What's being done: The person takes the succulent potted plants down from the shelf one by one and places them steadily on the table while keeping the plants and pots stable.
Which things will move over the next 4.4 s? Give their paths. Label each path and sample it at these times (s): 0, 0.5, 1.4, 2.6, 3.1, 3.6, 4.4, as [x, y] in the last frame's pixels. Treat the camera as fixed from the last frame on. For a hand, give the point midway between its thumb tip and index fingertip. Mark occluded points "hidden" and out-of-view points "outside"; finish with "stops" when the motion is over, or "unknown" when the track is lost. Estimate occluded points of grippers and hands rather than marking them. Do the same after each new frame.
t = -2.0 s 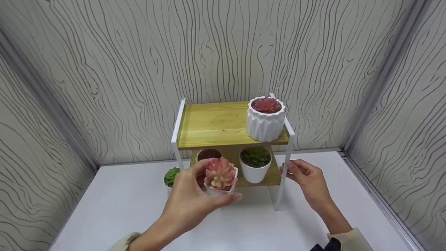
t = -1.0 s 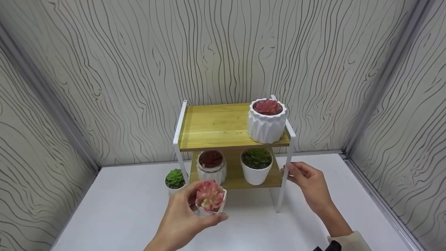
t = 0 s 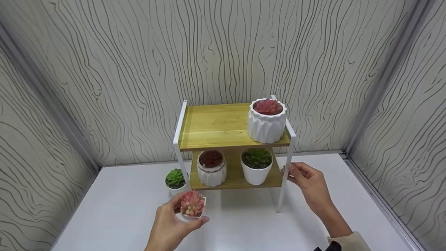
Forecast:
pink succulent in small white square pot: [193, 206] [181, 207] [167, 200] [158, 195] stops
left hand: [205, 210] [195, 210] [179, 205] [166, 200] [167, 200] [164, 202] [164, 201]

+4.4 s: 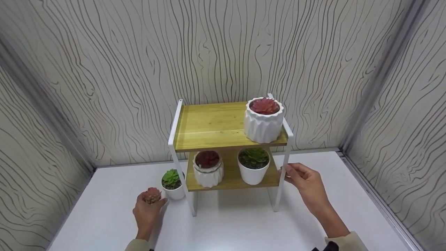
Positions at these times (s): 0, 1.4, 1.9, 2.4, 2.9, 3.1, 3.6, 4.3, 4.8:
left hand: [160, 202] [159, 199] [163, 197] [175, 193] [181, 193] [184, 192] [187, 188] [189, 183] [189, 180]
right hand: [288, 174] [288, 174] [288, 175] [288, 175] [290, 175] [292, 172] [297, 170] [305, 159] [301, 146]

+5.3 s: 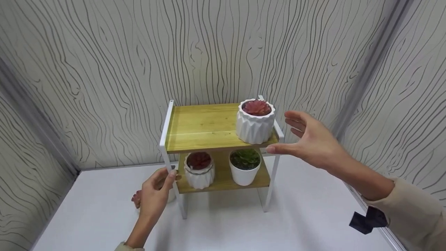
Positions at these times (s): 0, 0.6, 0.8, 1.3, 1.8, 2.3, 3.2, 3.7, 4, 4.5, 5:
red succulent in large white faceted pot: [255, 121] [255, 121] [255, 121] [255, 122] [255, 122] [255, 122] [251, 121] [249, 122] [250, 121] [253, 124] [264, 127]
right hand: [282, 136] [272, 131] [269, 129] [260, 128] [258, 125] [256, 124] [254, 123] [251, 124] [252, 124] [255, 127] [264, 131]

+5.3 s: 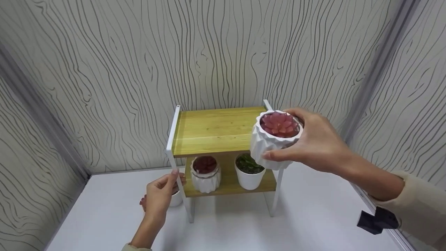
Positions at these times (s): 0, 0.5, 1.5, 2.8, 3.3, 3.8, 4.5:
red succulent in large white faceted pot: [276, 139] [286, 151] [307, 176] [320, 195] [319, 196] [315, 195] [311, 185]
right hand: [275, 142] [285, 156] [304, 181] [320, 198] [319, 197] [314, 197] [313, 188]

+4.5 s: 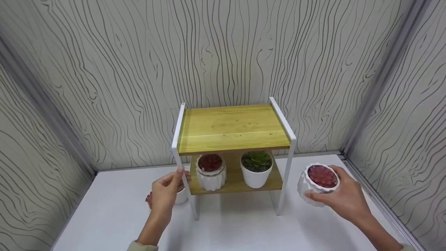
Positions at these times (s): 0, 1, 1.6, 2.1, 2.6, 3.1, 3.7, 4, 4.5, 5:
red succulent in large white faceted pot: [318, 184] [307, 177] [300, 178] [298, 180] [297, 182] stops
right hand: [321, 187] [310, 180] [304, 180] [301, 182] [302, 184] stops

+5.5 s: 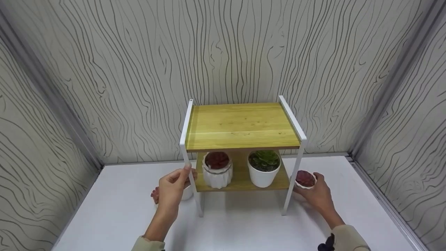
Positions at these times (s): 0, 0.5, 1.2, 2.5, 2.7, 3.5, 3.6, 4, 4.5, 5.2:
left hand: [198, 174] [198, 174] [198, 174] [199, 180] [204, 179] [235, 189] [239, 190] [252, 191] [259, 186] [266, 181]
right hand: [309, 185] [312, 186] [317, 185] [305, 179] [303, 177] [298, 171] stops

